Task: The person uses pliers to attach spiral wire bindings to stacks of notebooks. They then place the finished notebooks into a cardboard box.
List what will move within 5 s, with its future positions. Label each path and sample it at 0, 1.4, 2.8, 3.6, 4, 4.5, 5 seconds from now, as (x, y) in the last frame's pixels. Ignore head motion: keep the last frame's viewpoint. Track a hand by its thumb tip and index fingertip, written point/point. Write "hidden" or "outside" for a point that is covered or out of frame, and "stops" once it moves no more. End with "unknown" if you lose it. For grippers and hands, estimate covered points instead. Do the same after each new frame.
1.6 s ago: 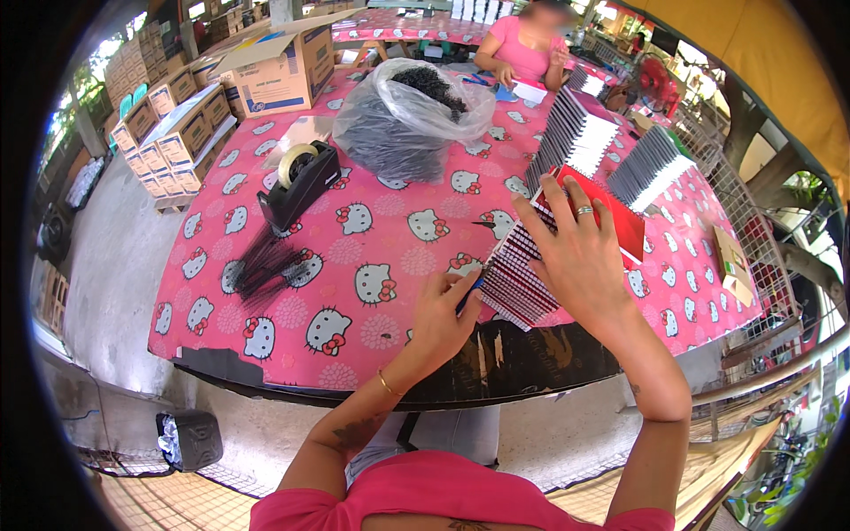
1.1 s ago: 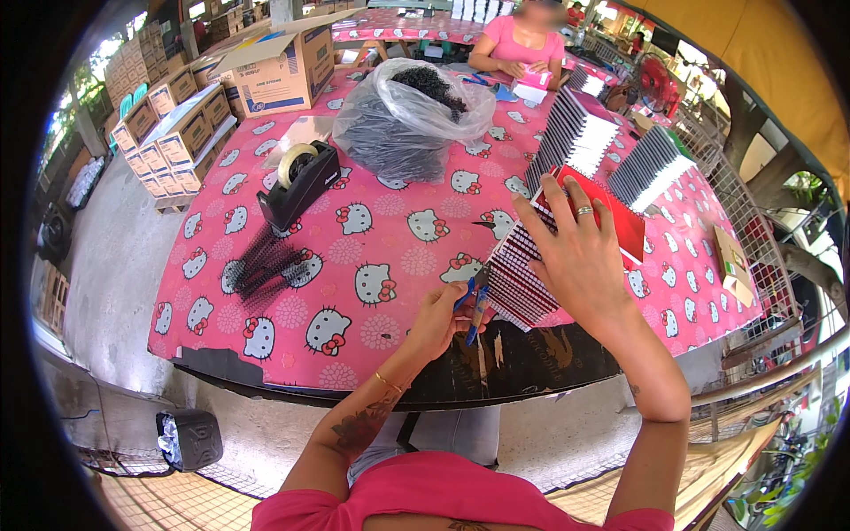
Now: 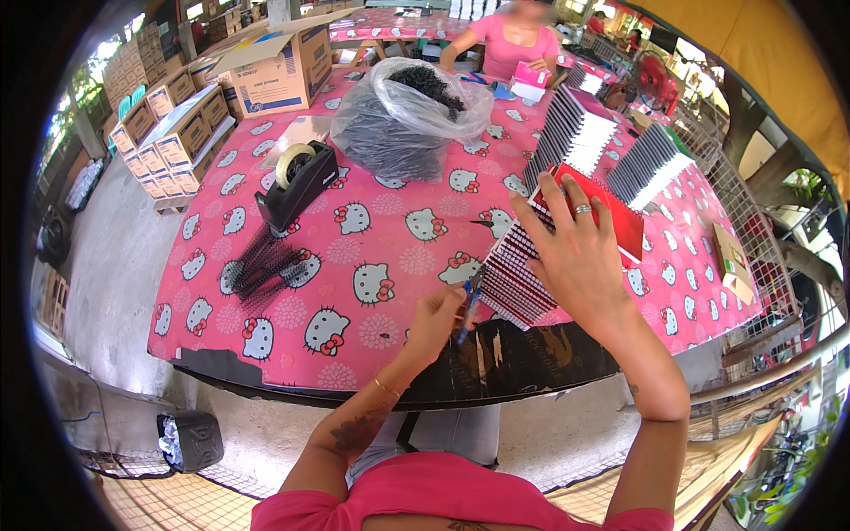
left hand: (462, 293)/(469, 289) (459, 292)/(467, 294) (457, 296)/(468, 303) stops

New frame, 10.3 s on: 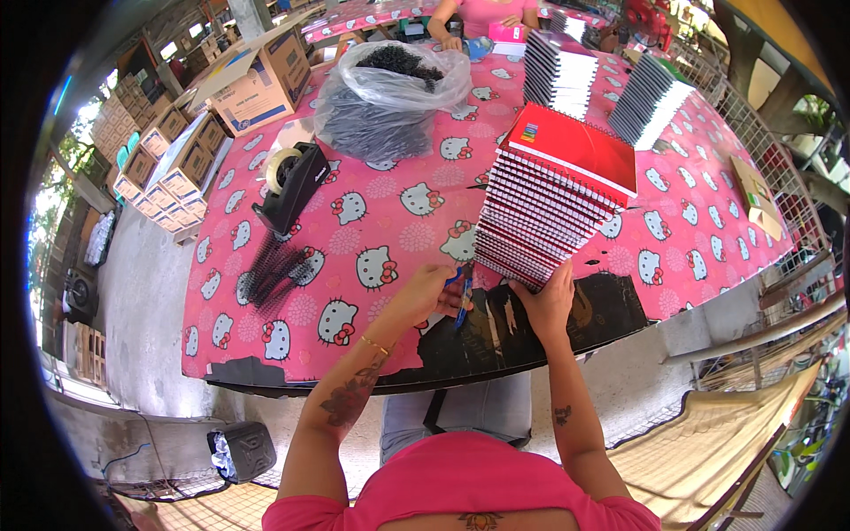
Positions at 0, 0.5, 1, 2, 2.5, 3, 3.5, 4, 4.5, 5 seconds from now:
blue-handled pliers: (464, 287) (434, 276) (405, 266) (397, 265) stops
stack of red spiral notebooks: (552, 198) (553, 198) (551, 199) (580, 191) (635, 178) (624, 151) (631, 141) (624, 126) stops
left hand: (454, 269)/(464, 281) (473, 291)/(466, 283) (398, 256)/(391, 242) (533, 251)/(530, 250) (569, 229)/(577, 229) (571, 208)/(577, 207) (579, 193)/(584, 191) (558, 183)/(562, 184) (496, 122)/(509, 137) (520, 158)/(533, 142)
right hand: (515, 284)/(562, 249) (515, 284)/(564, 248) (534, 286)/(559, 241) (598, 235)/(579, 237) (629, 247)/(616, 244) (626, 216)/(611, 214) (631, 203)/(620, 204) (626, 195)/(616, 196) (528, 171)/(533, 177) (535, 191)/(553, 182)

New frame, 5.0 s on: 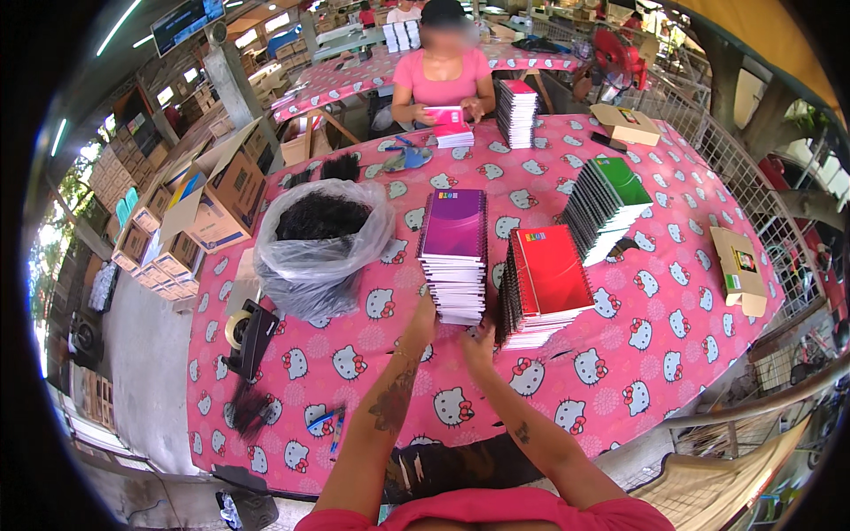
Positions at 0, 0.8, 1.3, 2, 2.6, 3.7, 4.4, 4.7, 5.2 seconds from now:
stack of red spiral notebooks: (542, 285) (537, 286) (517, 288) (525, 284) (495, 284) (498, 291) stops
stack of purple spiral notebooks: (453, 252) (456, 288) (450, 292) (452, 287) (419, 290) (425, 304) stops
stack of green spiral notebooks: (604, 208) (604, 208) (604, 208) (604, 208) (604, 208) (579, 209) (552, 277) (558, 279) (560, 282)
left hand: (439, 306)/(450, 289) (427, 309)/(447, 306) (391, 287)/(424, 278) (447, 326)/(444, 308) (419, 333)/(423, 321) (544, 242)/(549, 242) (498, 321)/(501, 309) (500, 327)/(503, 324) (454, 467)/(441, 462)
right hand: (459, 333)/(482, 316) (546, 305)/(529, 300) (539, 288)/(515, 292) (534, 292)/(514, 293) (511, 291)/(491, 296) (584, 228)/(567, 232) (552, 283)/(531, 282) (552, 280)/(530, 278) (557, 359)/(552, 346)

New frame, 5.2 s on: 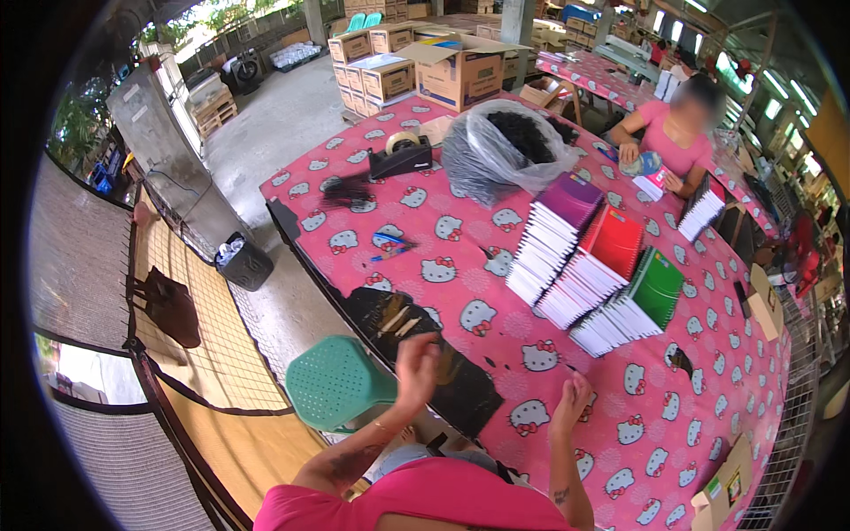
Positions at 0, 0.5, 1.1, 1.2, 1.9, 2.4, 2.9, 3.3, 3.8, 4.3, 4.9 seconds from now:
green plastic stool: (333, 382) (334, 376) hidden hidden hidden hidden hidden hidden hidden hidden (266, 263)
left hand: (433, 349)/(431, 337) (350, 385)/(334, 374) (381, 325)/(373, 314) (376, 321)/(367, 311) (285, 243)/(279, 231) (315, 235)/(317, 224) (315, 233)/(318, 224) (313, 236)/(317, 224) (288, 202)/(289, 190) (281, 192)/(281, 186) (272, 165)/(277, 163)
right hand: (570, 381)/(577, 371) (509, 396)/(522, 384) (485, 401)/(505, 380) (481, 399)/(503, 377) (483, 403)/(508, 382) (507, 385)/(527, 391) (505, 383)/(528, 386) (493, 368)/(522, 373) (442, 324)/(464, 324) (307, 208)/(315, 199) (309, 163)/(321, 158)

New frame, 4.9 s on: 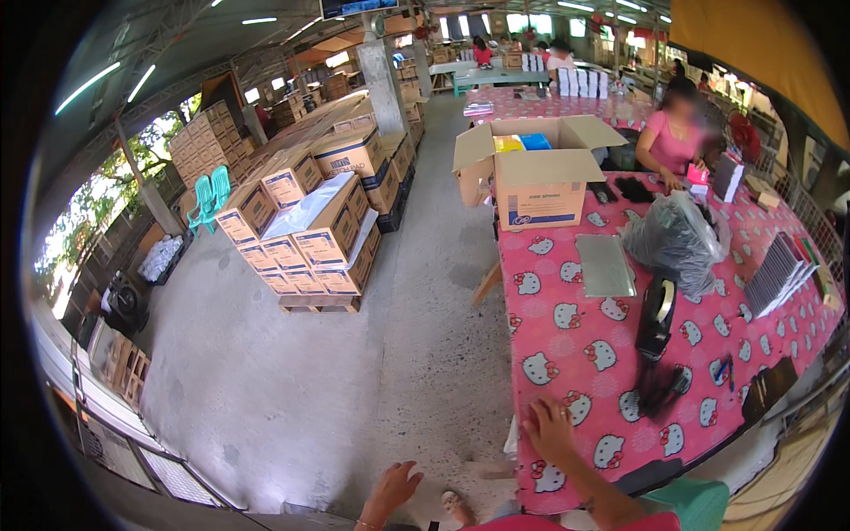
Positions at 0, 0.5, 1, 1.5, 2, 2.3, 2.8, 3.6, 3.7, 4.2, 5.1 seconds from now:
bundle of blue notebooks: (535, 142) (535, 142) (535, 142) (551, 156) (551, 161) (551, 158) (551, 159) (568, 186) (566, 183) (555, 168) (730, 249)
left hand: (422, 475)/(414, 463) (430, 408)/(434, 399) (466, 209)/(470, 197) (522, 172)/(525, 153) (519, 172)/(527, 157) (519, 174)/(527, 159) (519, 174)/(527, 160) (518, 178)/(527, 164) (518, 177)/(527, 165) (516, 180)/(525, 169) (508, 162)/(513, 156)
right hand: (525, 426)/(533, 406) (538, 412)/(544, 390) (548, 133)/(561, 122) (540, 144)/(545, 155) (540, 146)/(546, 165) (546, 135)/(548, 159) (549, 134)/(549, 160) (556, 175)/(558, 184) (554, 168)/(557, 179) (539, 151)/(542, 167) (736, 238)/(736, 253)

